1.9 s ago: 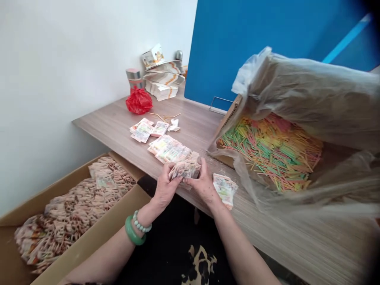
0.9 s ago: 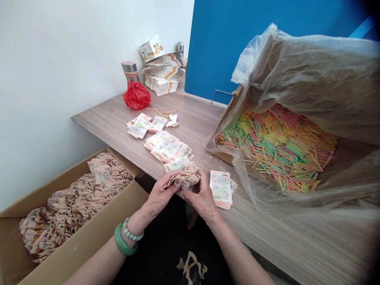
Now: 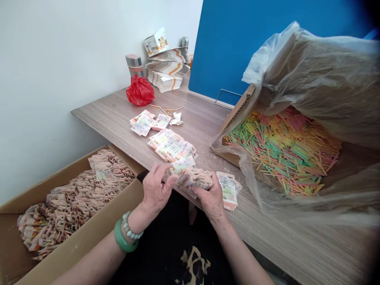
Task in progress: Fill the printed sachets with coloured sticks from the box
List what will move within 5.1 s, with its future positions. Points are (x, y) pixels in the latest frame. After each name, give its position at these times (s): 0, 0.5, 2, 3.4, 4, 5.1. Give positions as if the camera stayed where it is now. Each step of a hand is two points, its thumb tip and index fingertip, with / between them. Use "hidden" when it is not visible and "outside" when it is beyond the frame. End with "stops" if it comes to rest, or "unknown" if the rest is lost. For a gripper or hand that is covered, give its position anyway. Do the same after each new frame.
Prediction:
bundle of filled sachets: (195, 180) (194, 183) (182, 177) (99, 186) (107, 180) hidden
filled sachet with green sticks: (182, 165) (173, 173) hidden hidden hidden hidden
left hand: (179, 174)/(175, 164) (168, 176)/(163, 182) (181, 192)/(182, 172) (95, 181)/(94, 172) (93, 173)/(92, 178) (167, 136)/(160, 133)
right hand: (190, 185)/(198, 177) (190, 188)/(196, 176) (178, 184)/(178, 173) (157, 188)/(154, 188) (187, 180)/(191, 180) unknown

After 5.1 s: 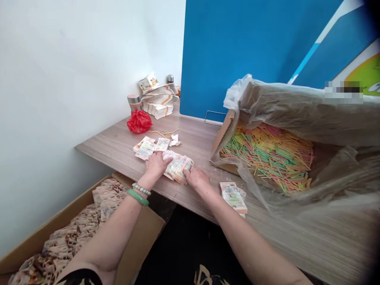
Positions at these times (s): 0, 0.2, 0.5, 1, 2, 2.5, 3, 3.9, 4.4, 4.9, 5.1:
bundle of filled sachets: (181, 169) (180, 168) (180, 168) (182, 168) (193, 173) (190, 183) (146, 206) (114, 220) hidden hidden hidden
bundle of filled sachets: (170, 158) (170, 158) (170, 158) (170, 158) (170, 158) (170, 158) (170, 158) (170, 158) (172, 165) (173, 168) (177, 168)

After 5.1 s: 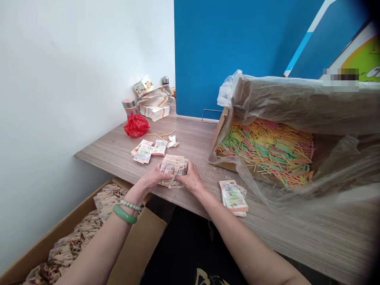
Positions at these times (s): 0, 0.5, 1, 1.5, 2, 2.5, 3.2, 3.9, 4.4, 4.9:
bundle of filled sachets: (174, 169) (172, 178) (172, 178) (90, 241) (120, 225) hidden hidden hidden hidden hidden
filled sachet with pink sticks: hidden (173, 166) (173, 166) (173, 166) (173, 166) (173, 167) (124, 216) (110, 217) hidden hidden
left hand: (176, 178)/(176, 163) (175, 190)/(174, 176) (177, 190)/(171, 174) (101, 243)/(99, 229) (122, 240)/(122, 233) (117, 241)/(117, 236) (123, 225)/(129, 219) (114, 226)/(116, 225) (114, 242)/(110, 241) unknown
right hand: (174, 177)/(181, 163) (175, 186)/(178, 168) (169, 187)/(172, 176) (111, 244)/(104, 238) (140, 218)/(139, 218) (173, 169)/(179, 166) (122, 224)/(126, 217) (146, 219)/(146, 220) (149, 219)/(148, 221) (210, 210)/(206, 210)

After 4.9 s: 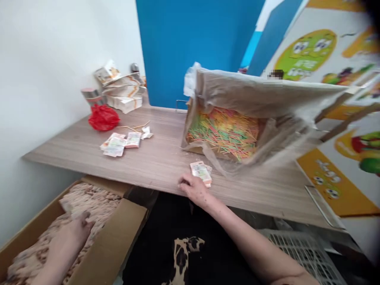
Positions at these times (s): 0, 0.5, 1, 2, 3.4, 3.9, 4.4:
printed sachet: (201, 172) (199, 172) (201, 173) (181, 156) (227, 140) (214, 158) (225, 143)
right hand: (183, 186)/(180, 186) (205, 174)/(209, 173) (208, 174)/(207, 178) (213, 141)/(209, 141) (218, 139)/(216, 141) (222, 144)/(222, 146) (218, 146)/(215, 146)

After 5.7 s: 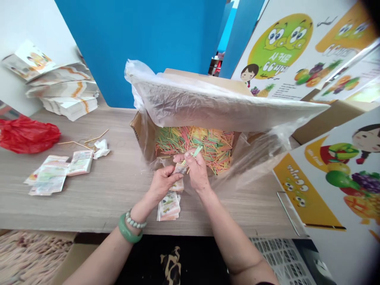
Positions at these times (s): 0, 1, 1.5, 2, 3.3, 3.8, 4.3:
printed sachet: (180, 169) (166, 177) (136, 200) (110, 195) stops
printed sachet: (169, 204) (169, 204) (169, 204) (169, 204) (154, 200) (171, 181) (179, 169)
left hand: (184, 176)/(178, 179) (170, 170)/(170, 167) (143, 189)/(144, 181) (150, 186)/(145, 190) (151, 196)/(146, 195) (174, 176)/(173, 166) (184, 168)/(181, 153)
right hand: (187, 153)/(186, 156) (181, 166)/(176, 157) (191, 180)/(190, 179) (195, 170)/(191, 168) (199, 154)/(197, 152) (190, 163)/(190, 166) unknown

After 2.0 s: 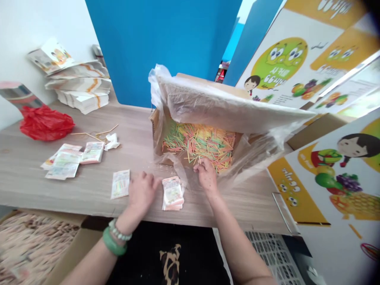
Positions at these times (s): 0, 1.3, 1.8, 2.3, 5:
printed sachet: (173, 191) (162, 190) (182, 171) (188, 161) hidden
small bunch of coloured sticks: hidden hidden (199, 156) hidden (192, 159)
left hand: (158, 177)/(152, 181) (158, 187)/(153, 186) (183, 167)/(182, 159) (191, 161)/(188, 149) unknown
right hand: (200, 165)/(196, 163) (203, 152)/(202, 151) (197, 158)/(196, 161) unknown

